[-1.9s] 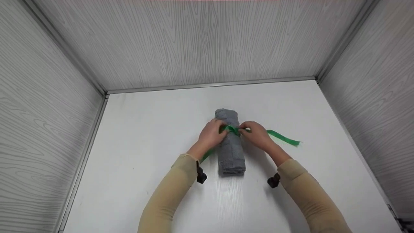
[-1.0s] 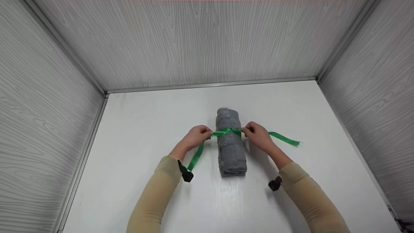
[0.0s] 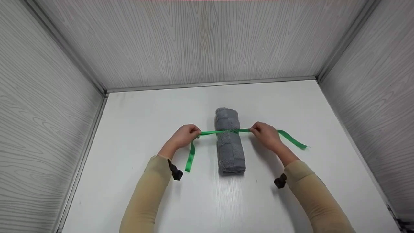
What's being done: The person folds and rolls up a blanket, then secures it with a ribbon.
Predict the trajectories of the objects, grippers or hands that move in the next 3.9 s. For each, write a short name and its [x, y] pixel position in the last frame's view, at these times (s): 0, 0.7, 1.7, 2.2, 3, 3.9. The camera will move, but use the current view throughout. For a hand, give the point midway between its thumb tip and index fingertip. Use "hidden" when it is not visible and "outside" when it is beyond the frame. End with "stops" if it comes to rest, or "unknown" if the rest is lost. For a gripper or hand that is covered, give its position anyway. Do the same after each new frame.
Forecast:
left hand: [198, 130] [198, 133] [207, 128] [214, 120] [217, 116] [218, 119]
right hand: [248, 127] [249, 127] [249, 127] [250, 129] [271, 122] [239, 91]

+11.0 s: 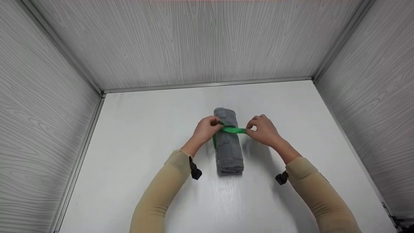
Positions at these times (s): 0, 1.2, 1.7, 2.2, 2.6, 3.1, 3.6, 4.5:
left hand: [219, 122] [222, 120] [222, 121] [221, 121] [222, 121] [217, 117] [211, 119] [209, 117]
right hand: [243, 127] [225, 121] [225, 119] [226, 119] [226, 119] [230, 115] [235, 116] [238, 115]

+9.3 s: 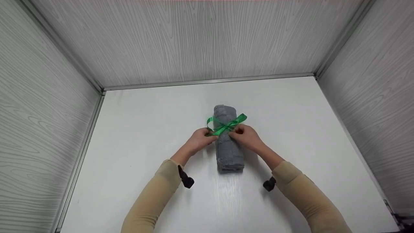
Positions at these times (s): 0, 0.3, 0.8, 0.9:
left hand: [214, 133] [212, 141] [211, 136] [210, 127]
right hand: [229, 131] [228, 132] [238, 113] [238, 110]

